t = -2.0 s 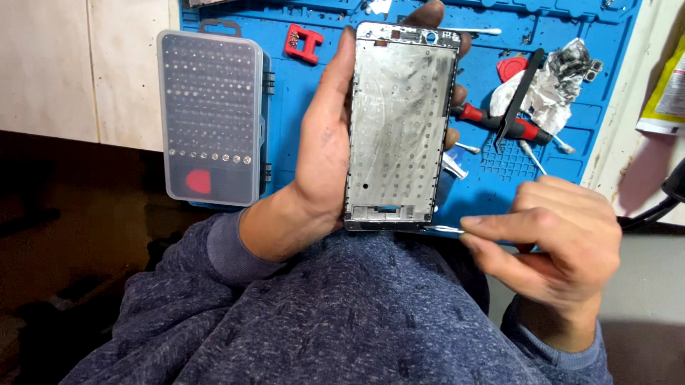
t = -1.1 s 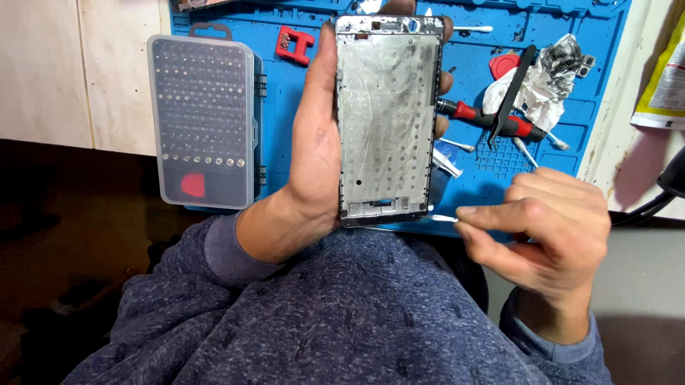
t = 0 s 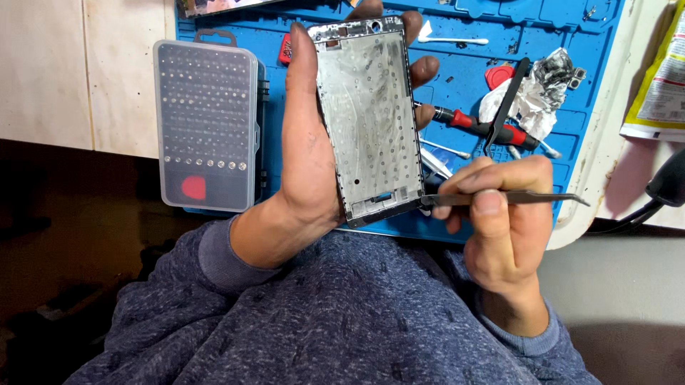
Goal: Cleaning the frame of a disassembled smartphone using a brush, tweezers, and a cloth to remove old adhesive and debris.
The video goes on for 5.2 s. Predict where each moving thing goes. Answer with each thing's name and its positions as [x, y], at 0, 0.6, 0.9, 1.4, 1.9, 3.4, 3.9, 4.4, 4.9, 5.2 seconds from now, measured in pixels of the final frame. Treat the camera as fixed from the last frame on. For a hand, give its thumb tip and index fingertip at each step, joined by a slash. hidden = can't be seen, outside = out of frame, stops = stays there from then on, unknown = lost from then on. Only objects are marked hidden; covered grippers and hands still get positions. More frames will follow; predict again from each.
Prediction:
smartphone frame with metal plate: [366, 120] [373, 123] [363, 118] [366, 118] [366, 116] [297, 97] [281, 79] [316, 94] [347, 98] [358, 96]
curved metal tweezers: [503, 198] [481, 214] [495, 205] [542, 202] [503, 224] [371, 205] stops
pink toothbrush: hidden hidden hidden hidden hidden [392, 154] [393, 151] [485, 142] [467, 204] [480, 192]
left hand: [294, 45]/[377, 11] [306, 42]/[383, 13] [292, 40]/[368, 8] [290, 39]/outside [293, 33]/outside [212, 47]/outside [202, 52]/outside [232, 30]/outside [274, 24]/outside [284, 16]/outside
right hand: [485, 193]/[478, 185] [454, 206]/[449, 197] [474, 193]/[473, 186] [523, 198]/[525, 179] [477, 219]/[471, 209] [378, 197]/[420, 195] [388, 182]/[428, 177] [505, 175]/[531, 161] [477, 198]/[476, 217] [489, 181]/[493, 206]

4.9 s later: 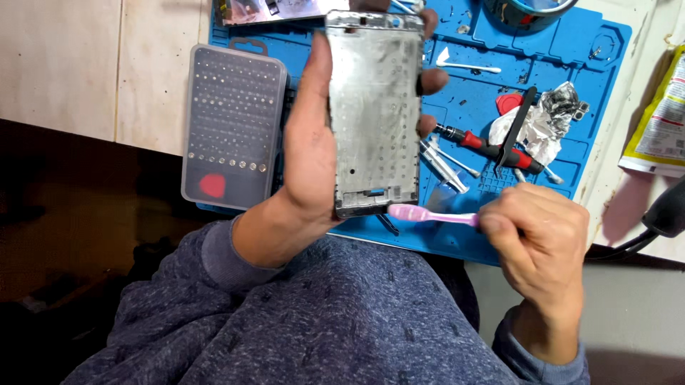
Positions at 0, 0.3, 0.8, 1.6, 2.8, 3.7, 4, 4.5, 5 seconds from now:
smartphone frame with metal plate: [375, 112] [385, 112] [386, 113] [398, 122] [384, 113] [433, 181] [426, 175] [432, 185] [431, 178]
pink toothbrush: [477, 220] [489, 210] [498, 215] [480, 211] [494, 214] [513, 152] [535, 155] [506, 156] [504, 159]
left hand: [317, 41]/[415, 15] [328, 35]/[439, 15] [330, 37]/[444, 22] [352, 49]/[418, 15] [327, 33]/[438, 16] [413, 104]/[490, 95] [399, 106]/[469, 89] [412, 114]/[480, 103] [386, 102]/[478, 97]
right hand: [489, 215]/[484, 234] [500, 200]/[500, 225] [507, 204]/[504, 226] [489, 200]/[495, 226] [502, 217]/[504, 226] [533, 163]/[543, 161] [549, 161]/[564, 166] [513, 165]/[535, 162] [514, 168]/[543, 175]

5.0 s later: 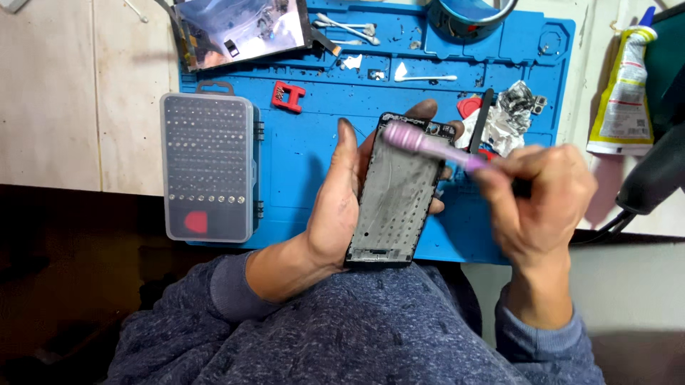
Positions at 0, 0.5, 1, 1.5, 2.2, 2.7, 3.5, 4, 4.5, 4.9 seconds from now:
smartphone frame with metal plate: [399, 190] [398, 188] [385, 179] [333, 149] [403, 173] [411, 166] [412, 158] [398, 159] [368, 175] [358, 170]
pink toothbrush: [471, 161] [454, 179] [512, 161] [479, 177] [434, 220] stops
crumpled stained white tissue: [503, 118] [503, 118] [503, 118] [503, 118] [501, 120] [502, 121] [511, 142] [488, 171] [433, 194] [409, 204]
left hand: [345, 125]/[432, 109] [336, 119]/[431, 104] [348, 119]/[407, 88] [272, 110]/[325, 48] [375, 117]/[422, 84] [384, 111]/[427, 84] [387, 105]/[426, 82] [361, 91]/[418, 66] [321, 114]/[382, 78] [298, 108]/[363, 68]
right hand: [481, 169]/[510, 172] [459, 188]/[488, 195] [523, 165]/[548, 174] [489, 184]/[513, 183] [494, 131]/[520, 92] [494, 133]/[532, 107] [481, 127]/[516, 144] [475, 166]/[483, 138] [452, 186]/[440, 157] [404, 201]/[415, 178]

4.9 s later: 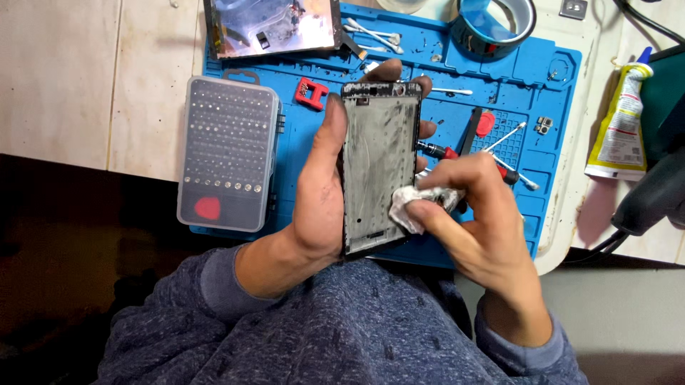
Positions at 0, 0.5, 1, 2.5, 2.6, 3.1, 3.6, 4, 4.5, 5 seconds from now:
smartphone frame with metal plate: [380, 168] [396, 182] [376, 163] [399, 185] [402, 181] [403, 185] [403, 164] [398, 165] [390, 157] [359, 144]
crumpled stained white tissue: [422, 207] [435, 131] [410, 231] [361, 269] [365, 256] [372, 269] [385, 248] [392, 248] [429, 274] [415, 249]
left hand: [331, 103]/[395, 73] [361, 116]/[420, 93] [324, 94]/[394, 72] [372, 112]/[428, 98] [378, 111]/[433, 98] [378, 110]/[433, 97] [364, 90]/[426, 78] [352, 85]/[409, 72] [333, 80]/[398, 59] [311, 166]/[329, 78]
right hand: [417, 204]/[430, 183] [431, 132]/[449, 126] [414, 241]/[403, 224] [363, 277]/[385, 264] [371, 269]/[379, 242] [365, 274]/[389, 260] [379, 272]/[359, 248] [388, 276]/[380, 241] [395, 271]/[391, 245] [369, 247]/[385, 245]

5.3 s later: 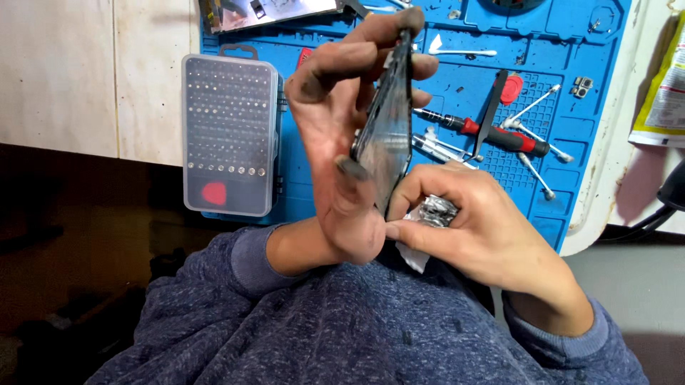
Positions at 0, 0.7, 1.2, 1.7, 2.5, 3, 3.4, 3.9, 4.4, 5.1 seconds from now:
smartphone frame with metal plate: [385, 128] [408, 139] [414, 138] [416, 152] [420, 184] [415, 190] [404, 165] [401, 161] [406, 153] [422, 181]
crumpled stained white tissue: [428, 225] [473, 237] [433, 230] [436, 213] [491, 127] [456, 115] [401, 246] [439, 169] [400, 202] [444, 121]
left hand: [344, 172]/[370, 60] [344, 51]/[412, 24] [358, 54]/[422, 31] [369, 80]/[431, 55] [375, 90]/[476, 80] [397, 103]/[463, 80] [359, 79]/[430, 53] [358, 76]/[428, 54] [363, 66]/[427, 53] [408, 88]/[458, 74]
right hand: [384, 226]/[398, 226] [417, 221]/[429, 208] [374, 221]/[415, 221] [381, 192]/[417, 203] [454, 117]/[488, 106] [444, 108]/[459, 88] [416, 266]/[383, 248] [436, 171]/[442, 167] [446, 216]/[396, 203] [440, 117]/[451, 100]

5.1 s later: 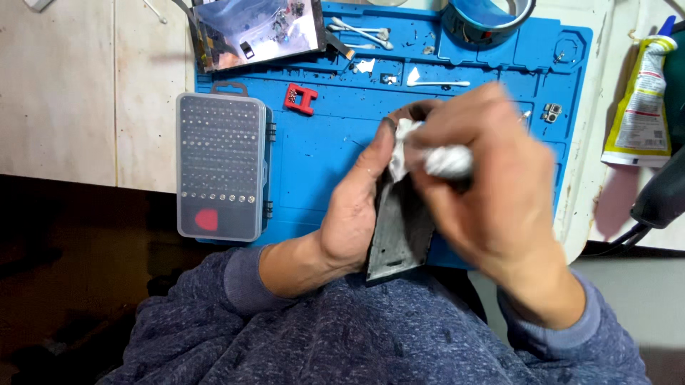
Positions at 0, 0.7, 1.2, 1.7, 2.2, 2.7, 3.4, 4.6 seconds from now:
smartphone frame with metal plate: [404, 209] [400, 206] [407, 210] [396, 206] [397, 203] [403, 198] [401, 212] [411, 227]
crumpled stained white tissue: [423, 153] [418, 171] [435, 161] [473, 138] [536, 136] [500, 158] [497, 163] [480, 167]
left hand: [387, 124]/[432, 112] [379, 130]/[431, 112] [387, 137]/[433, 133] [359, 129]/[412, 123] [351, 115]/[419, 110] [357, 112]/[420, 113] [380, 132]/[429, 121] [409, 162]/[444, 138]
right hand: [420, 148]/[426, 135] [387, 173]/[415, 144] [419, 137]/[426, 134] [466, 127]/[484, 125] [517, 121]/[528, 115] [470, 147]/[478, 139] [462, 149]/[456, 174] [414, 172]/[486, 180]

